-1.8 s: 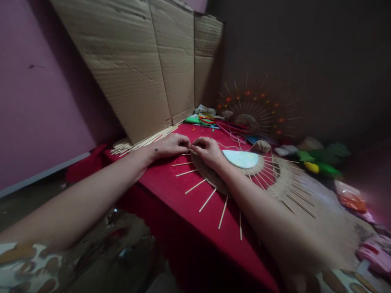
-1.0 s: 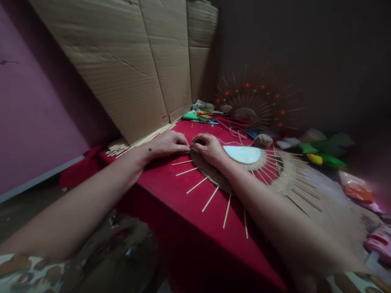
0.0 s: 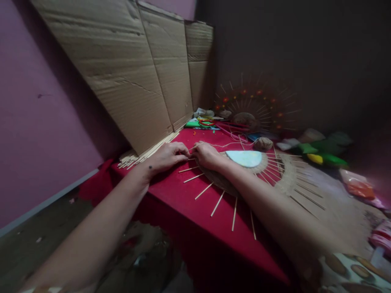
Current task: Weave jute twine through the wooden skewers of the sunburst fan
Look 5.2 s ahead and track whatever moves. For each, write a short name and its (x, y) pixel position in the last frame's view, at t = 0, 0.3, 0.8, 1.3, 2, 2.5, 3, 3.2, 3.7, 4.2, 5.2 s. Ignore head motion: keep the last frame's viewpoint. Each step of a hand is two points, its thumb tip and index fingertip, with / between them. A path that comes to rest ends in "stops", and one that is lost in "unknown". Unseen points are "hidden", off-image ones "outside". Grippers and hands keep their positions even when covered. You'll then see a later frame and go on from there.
jute twine: (193, 151) (192, 148) (188, 147) (195, 150) (207, 142) (201, 151) (214, 160) (223, 175) (222, 178) (215, 167) (207, 202)
left hand: (189, 157)/(189, 159) (187, 155)/(186, 159) (180, 158)/(179, 157) (189, 161)/(188, 164) (207, 143)/(207, 141) (198, 159)/(196, 158) (200, 156)/(198, 154) (199, 156)/(198, 154) (200, 167)/(200, 169) (193, 170)/(198, 174) (191, 178)/(193, 177)
right hand: (194, 154)/(192, 155) (195, 151)/(193, 154) (195, 150)/(193, 153) (196, 151)/(194, 153) (198, 159)/(199, 158) (200, 152)/(199, 152) (203, 167)/(199, 170) (206, 172)/(204, 176) (206, 175)/(202, 177) (209, 171)/(207, 175) (192, 198)/(188, 203)

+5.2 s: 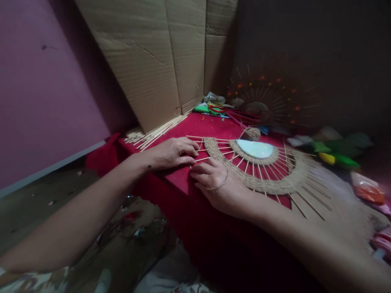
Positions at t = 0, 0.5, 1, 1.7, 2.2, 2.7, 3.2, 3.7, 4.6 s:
jute twine: (211, 186) (209, 179) (231, 166) (238, 174) (236, 173) (242, 181) (239, 194) (229, 198) (231, 198)
left hand: (196, 161)/(198, 161) (194, 158)/(193, 161) (196, 158)/(201, 158) (212, 159)/(216, 157) (219, 168)/(224, 167) (217, 174)/(219, 177) (214, 187)/(218, 189) (216, 194)/(217, 195) (217, 191)/(210, 192)
right hand: (196, 180)/(191, 184) (200, 177)/(199, 186) (224, 170)/(226, 181) (226, 179)/(222, 186) (227, 179)/(224, 187) (232, 193)/(226, 198) (236, 215)/(232, 218) (229, 219)/(229, 227) (230, 223)/(230, 231)

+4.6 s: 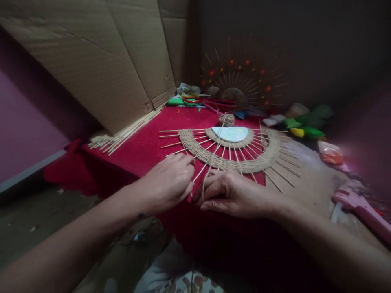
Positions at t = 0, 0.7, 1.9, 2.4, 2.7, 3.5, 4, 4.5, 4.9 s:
jute twine: (203, 186) (227, 156) (232, 164) (233, 163) (234, 164) (232, 164) stops
left hand: (193, 182)/(188, 183) (192, 178)/(188, 182) (204, 156)/(200, 161) (204, 153)/(201, 161) (212, 147)/(203, 154) (196, 114)/(199, 116) (195, 118)/(196, 121) unknown
right hand: (203, 209)/(204, 217) (225, 165)/(232, 172) (231, 173)/(236, 179) (231, 174)/(239, 177) (231, 174)/(243, 176) (230, 173)/(240, 177) stops

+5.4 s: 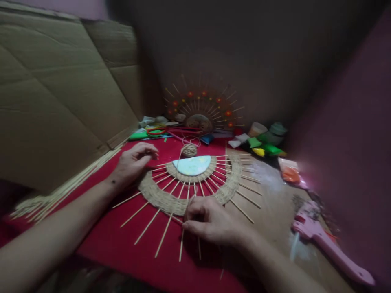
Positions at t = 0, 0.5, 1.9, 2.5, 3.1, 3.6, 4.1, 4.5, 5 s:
jute twine: (184, 216) (183, 217) (181, 229) (197, 208) (187, 217) (185, 234) (184, 262) (193, 247) (204, 212)
left hand: (151, 155)/(156, 153) (154, 155)/(154, 152) (160, 218)/(166, 217) (164, 220)/(167, 223) (164, 221)/(166, 221) (164, 257)/(170, 232) (162, 249)/(173, 228) (160, 249)/(172, 227) (161, 251)/(170, 223)
right hand: (184, 226)/(192, 230) (184, 227)/(191, 232) (181, 243)/(191, 239) (198, 198)/(204, 202) (193, 218)/(195, 226) (193, 235)/(189, 241) (190, 271)/(189, 283) (201, 247)/(206, 259) (210, 215)/(205, 219)

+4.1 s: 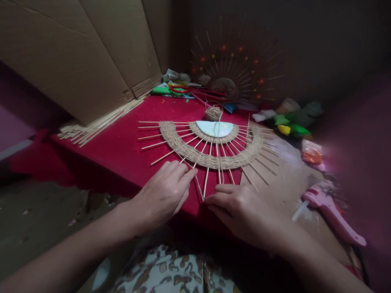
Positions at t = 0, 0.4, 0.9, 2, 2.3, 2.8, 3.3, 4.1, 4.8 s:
jute twine: (205, 197) (214, 188) (224, 167) (243, 181) (240, 191) (235, 199) (238, 198) (248, 166) (248, 169)
left hand: (188, 185)/(196, 173) (186, 184)/(195, 172) (188, 185)/(195, 168) (207, 176)/(219, 172) (208, 177)/(217, 175) (222, 176)/(224, 178) (236, 180)/(231, 182) (226, 174)/(221, 165) (223, 174)/(215, 159)
right hand: (212, 203)/(209, 211) (223, 189)/(224, 199) (230, 170)/(224, 173) (253, 186)/(246, 189) (252, 195)/(248, 205) (247, 202)/(238, 209) (246, 203)/(241, 212) (252, 165)/(248, 167) (253, 171)/(247, 171)

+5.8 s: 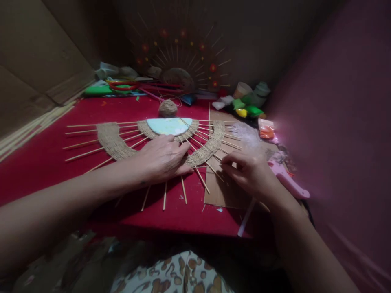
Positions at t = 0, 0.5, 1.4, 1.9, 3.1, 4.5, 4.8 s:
jute twine: (220, 164) (220, 179) (222, 178) (220, 178) (220, 186) (224, 150) (223, 152)
left hand: (191, 167)/(181, 155) (190, 168)/(180, 156) (212, 162)/(207, 164) (207, 161)/(204, 168) (201, 176)/(202, 172) unknown
right hand: (223, 165)/(221, 167) (227, 179)/(225, 182) (229, 179)/(225, 178) (225, 182)/(220, 181) (228, 185)/(224, 190) (229, 153)/(226, 155) (228, 153)/(225, 156)

